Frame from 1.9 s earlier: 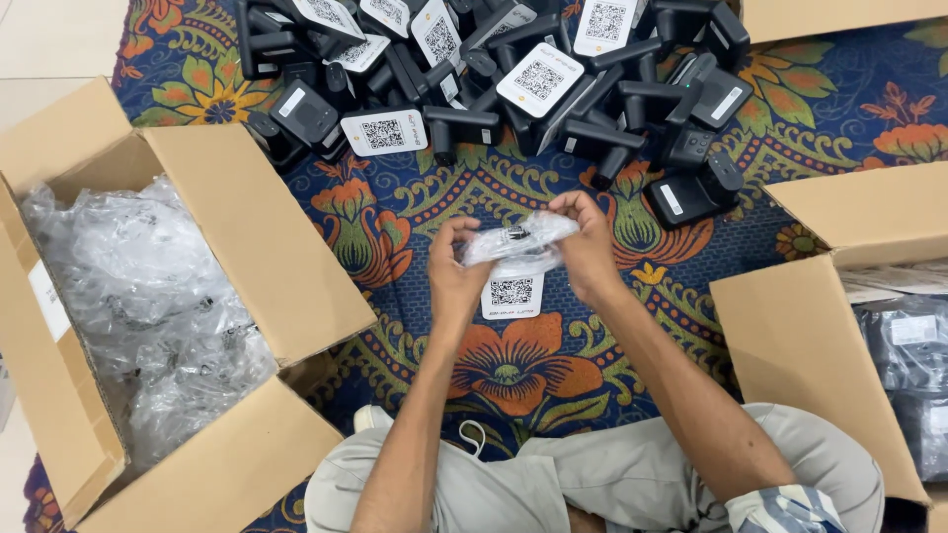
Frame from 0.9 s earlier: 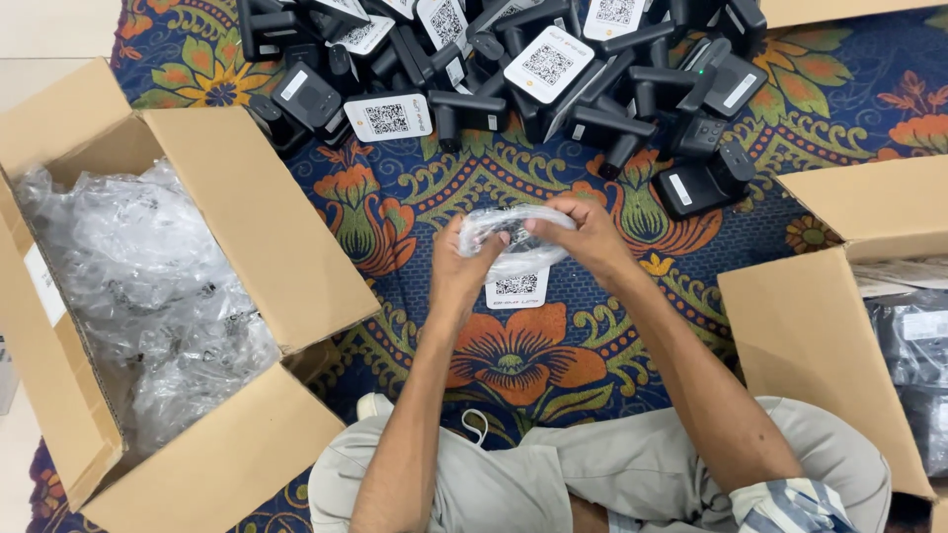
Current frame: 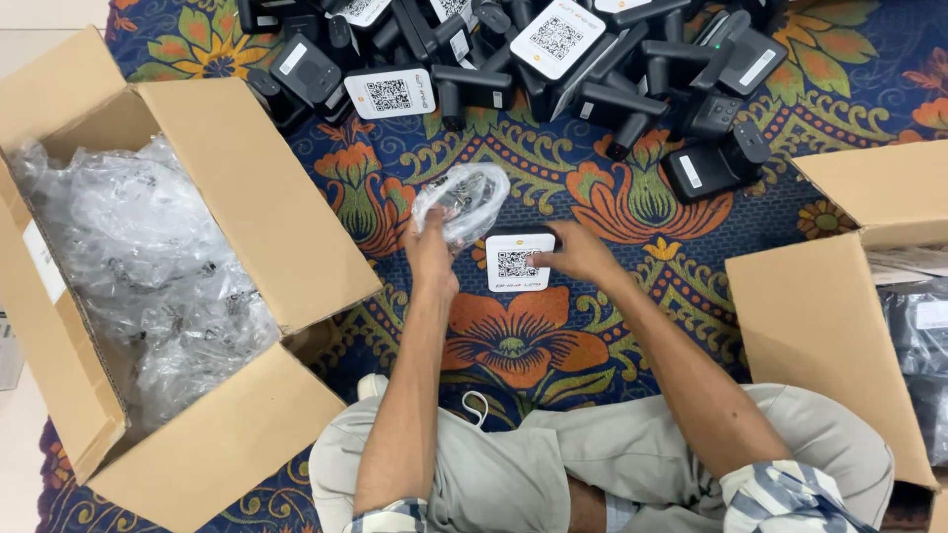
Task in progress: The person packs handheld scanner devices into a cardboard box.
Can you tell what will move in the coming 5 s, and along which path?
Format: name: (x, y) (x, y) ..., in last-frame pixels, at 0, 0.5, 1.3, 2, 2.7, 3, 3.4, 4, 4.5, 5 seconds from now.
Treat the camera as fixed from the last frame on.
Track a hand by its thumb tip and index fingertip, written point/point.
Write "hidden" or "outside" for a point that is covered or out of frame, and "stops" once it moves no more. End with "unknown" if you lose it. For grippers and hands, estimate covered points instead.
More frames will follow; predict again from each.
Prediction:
black scanner with white QR code face: (518, 261) (583, 180) (538, 238) (520, 239) (537, 219) (548, 212) (544, 215) (543, 217) (530, 223) (541, 220)
clear plastic bag: (461, 203) (500, 240) (512, 287) (507, 290) (509, 252) (506, 243) (505, 245) (510, 254) (502, 250) (509, 250)
left hand: (434, 207)/(438, 198) (481, 235)/(482, 234) (503, 263)/(483, 259) (492, 259)/(485, 246) (500, 261)/(502, 262) (481, 245)/(483, 243) (495, 241)/(494, 255) (505, 260)/(514, 259) (508, 255)/(504, 258) (499, 248)/(493, 249)
right hand: (530, 262)/(545, 227) (600, 172)/(607, 162) (556, 214)/(542, 223) (525, 247)/(530, 226) (536, 232)/(552, 205) (551, 217)/(562, 209) (546, 220)/(561, 211) (541, 224)/(554, 212) (527, 235)/(546, 210) (539, 232)/(552, 211)

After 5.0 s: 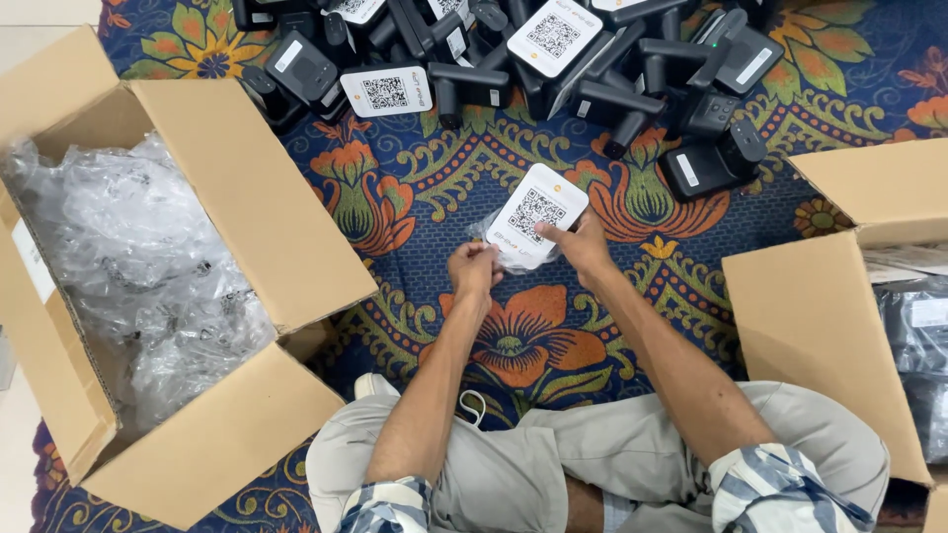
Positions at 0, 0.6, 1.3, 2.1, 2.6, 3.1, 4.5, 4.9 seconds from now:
black scanner with white QR code face: (536, 216) (525, 220) (544, 207) (528, 228) (532, 245) (533, 255) (527, 258) (528, 261)
clear plastic bag: (507, 247) (492, 240) (520, 232) (525, 252) (529, 240) (532, 247) (523, 267) (523, 270)
left hand: (496, 245)/(491, 247) (470, 229)/(467, 233) (545, 267)/(525, 266) (505, 251)/(495, 222) (485, 239)/(497, 236) (490, 233)/(504, 235) (486, 241)/(503, 244) (489, 241)/(506, 237)
right hand: (535, 228)/(547, 207) (524, 234)/(543, 207) (555, 209)/(572, 211) (545, 245)/(562, 212) (563, 207)/(556, 216) (554, 199)/(554, 216) (528, 233)/(526, 234) (531, 238)/(529, 237)

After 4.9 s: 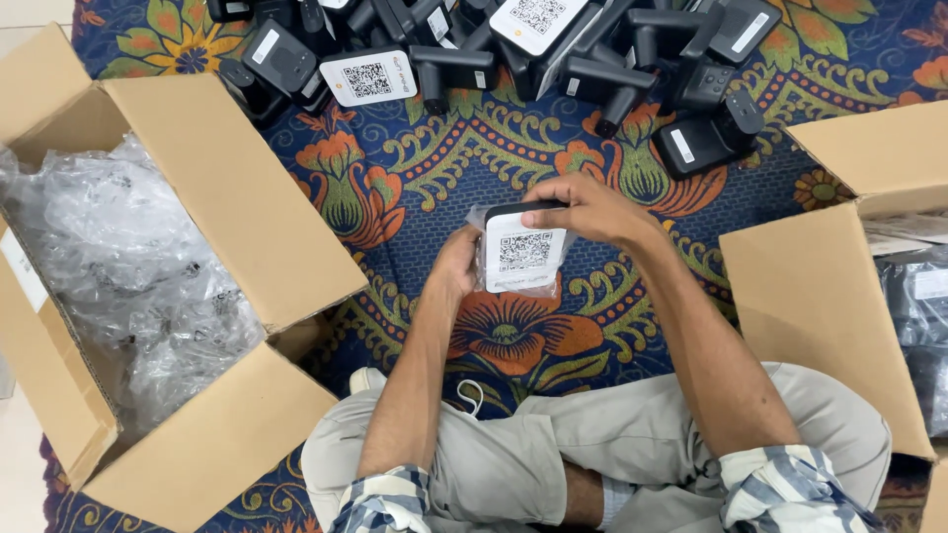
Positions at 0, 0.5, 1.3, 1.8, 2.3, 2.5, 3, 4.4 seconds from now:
black scanner with white QR code face: (523, 246) (529, 250) (541, 176) (537, 176) (529, 180) (524, 183) (517, 194) (531, 229)
clear plastic bag: (518, 255) (529, 250) (536, 176) (534, 174) (527, 179) (523, 182) (517, 194) (524, 216)
left hand: (483, 225)/(500, 221) (495, 216)/(513, 214) (480, 198)/(489, 192) (502, 208)/(509, 191) (484, 209)/(503, 190) (476, 209)/(500, 200) (494, 209)/(502, 192) (523, 227)/(508, 207)
right hand: (525, 222)/(524, 221) (531, 226)/(523, 222) (583, 141)/(567, 148) (581, 145)/(567, 152) (577, 146)/(557, 153) (570, 147)/(552, 155) (561, 144)/(539, 166) (548, 176)/(553, 168)

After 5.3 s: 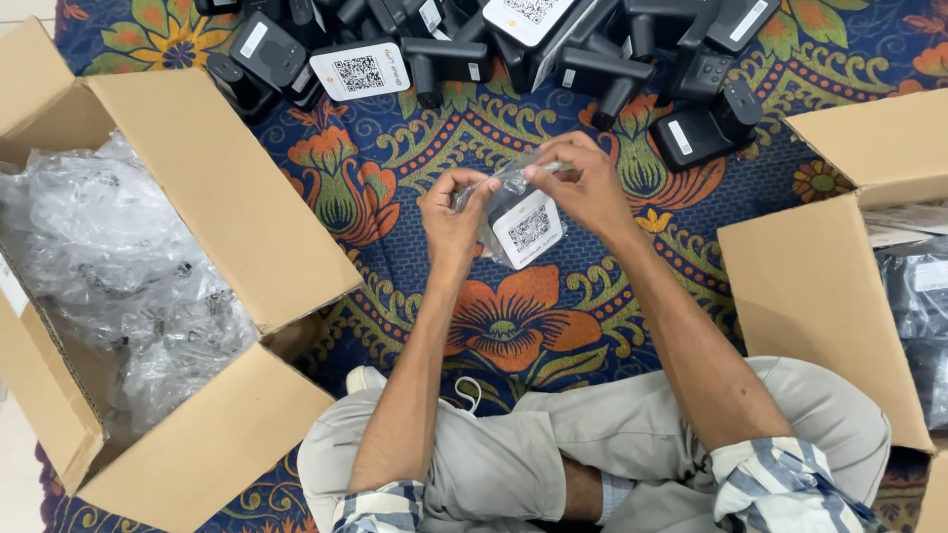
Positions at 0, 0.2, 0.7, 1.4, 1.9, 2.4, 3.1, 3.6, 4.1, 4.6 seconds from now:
black scanner with white QR code face: (524, 227) (524, 230) (525, 224) (524, 224) (514, 226) (518, 231) (517, 255) (507, 254) (515, 241) (501, 242)
clear plastic bag: (518, 210) (518, 217) (516, 202) (515, 202) (508, 206) (516, 195) (511, 226) (500, 224) (510, 212) (501, 214)
left hand: (494, 184)/(488, 183) (494, 182)/(486, 183) (486, 181)/(455, 163) (507, 199)/(498, 193) (501, 192)/(473, 172) (492, 202)/(497, 197) (483, 202)/(497, 201) (453, 188)/(468, 193) (507, 213)/(505, 209) (481, 192)/(484, 189)
right hand: (532, 169)/(535, 161) (521, 206)/(532, 180) (541, 153)/(553, 120) (541, 158)/(547, 155) (568, 146)/(553, 151) (527, 197)/(564, 141) (515, 211)/(510, 207) (511, 199)/(501, 207) (530, 178)/(534, 174) (506, 226)/(507, 202)

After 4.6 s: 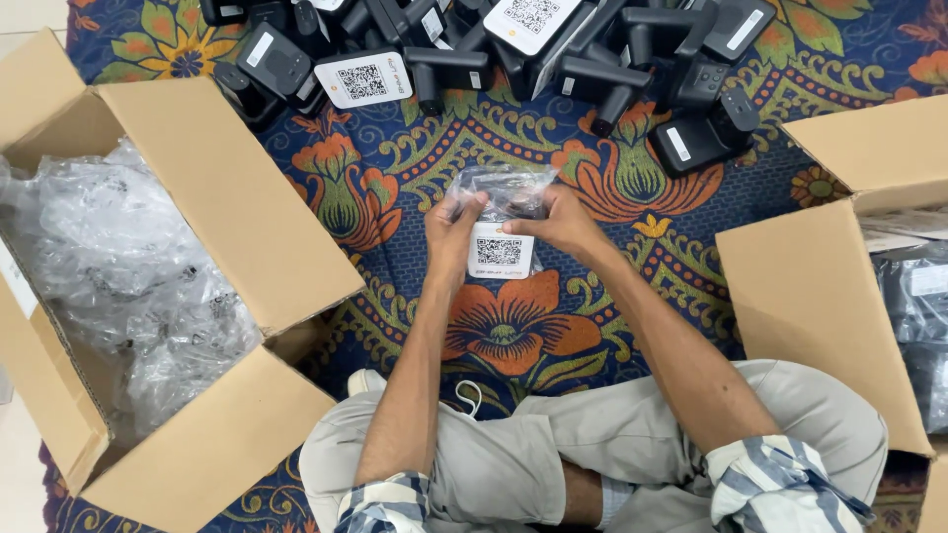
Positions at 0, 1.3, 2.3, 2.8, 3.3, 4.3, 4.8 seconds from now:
black scanner with white QR code face: (501, 246) (503, 253) (512, 257) (509, 254) (509, 252) (497, 216) (526, 211)
clear plastic bag: (501, 219) (509, 232) (519, 230) (512, 224) (505, 237) (497, 219) (527, 206)
left hand: (481, 197)/(484, 194) (476, 191)/(500, 203) (522, 250)/(522, 231) (514, 241)/(514, 221) (515, 241)/(490, 200) (466, 193)/(460, 189) (484, 188)/(474, 171)
right hand: (506, 230)/(507, 207) (510, 220)/(510, 209) (537, 173)/(541, 180) (525, 199)/(541, 187) (521, 209)/(509, 215) (539, 181)/(513, 207) (571, 181)/(520, 198)

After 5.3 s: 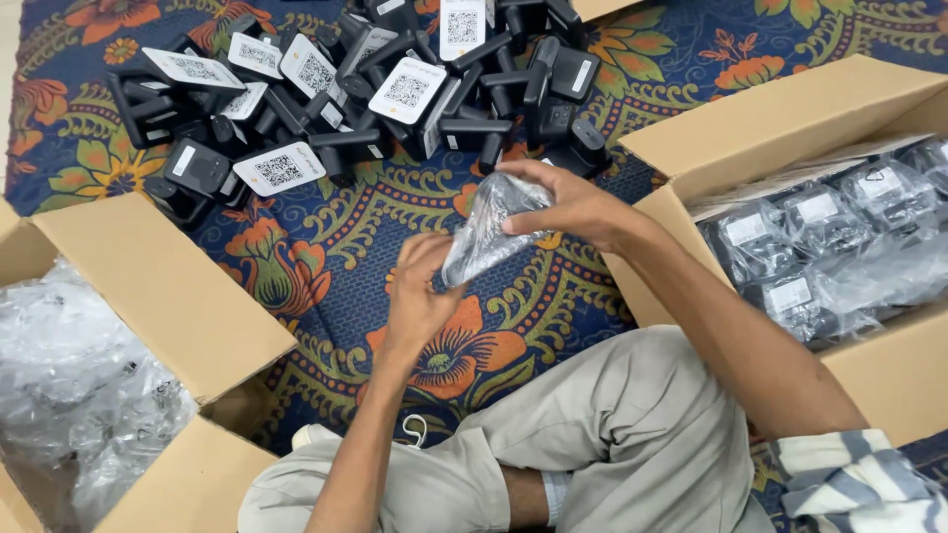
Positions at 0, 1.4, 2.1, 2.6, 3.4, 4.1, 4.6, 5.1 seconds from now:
black scanner with white QR code face: (493, 230) (944, 279) (847, 279) (878, 279) (878, 279) hidden hidden hidden
clear plastic bag: (493, 230) (944, 279) (847, 279) (878, 279) (878, 279) hidden hidden hidden
black scanner with handle stand: (476, 136) (476, 136) (476, 136) (476, 136) (476, 136) (499, 133) (442, 222) (441, 254)
left hand: (472, 277)/(464, 242) (821, 325)/(830, 267) (793, 329)/(812, 264) (759, 260)/(764, 240) (496, 265)/(489, 231) (426, 264)/(403, 221) (427, 264)/(382, 212) (422, 271)/(405, 251)
right hand: (507, 231)/(495, 174) (885, 311)/outside (809, 306)/(853, 262) (776, 266)/(781, 230) (502, 256)/(492, 227) (487, 176)/(503, 148) (458, 232)/(465, 228) (461, 260)/(450, 240)

